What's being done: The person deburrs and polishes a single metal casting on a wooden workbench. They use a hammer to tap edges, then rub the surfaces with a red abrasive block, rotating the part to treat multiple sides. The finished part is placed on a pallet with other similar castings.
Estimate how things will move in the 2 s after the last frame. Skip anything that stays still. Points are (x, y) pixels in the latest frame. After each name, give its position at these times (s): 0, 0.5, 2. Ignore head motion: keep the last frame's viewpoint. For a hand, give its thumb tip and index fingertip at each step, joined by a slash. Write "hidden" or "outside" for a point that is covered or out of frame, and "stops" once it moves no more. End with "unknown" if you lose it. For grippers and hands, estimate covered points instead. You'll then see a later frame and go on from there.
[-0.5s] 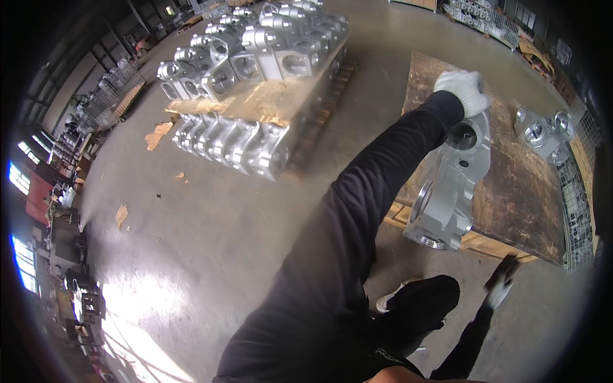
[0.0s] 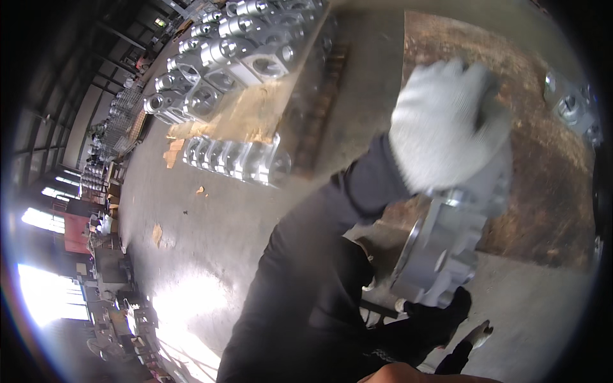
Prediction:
silver metal casting: (452, 213) (446, 190) (230, 101)
red abrasive block: (509, 304) (485, 329) hidden
left hand: (491, 120)/(478, 97) (463, 137)/(442, 149) (208, 90)/(213, 100)
right hand: (487, 319)/(491, 327) (443, 287)/(434, 288) (286, 84)/(287, 96)

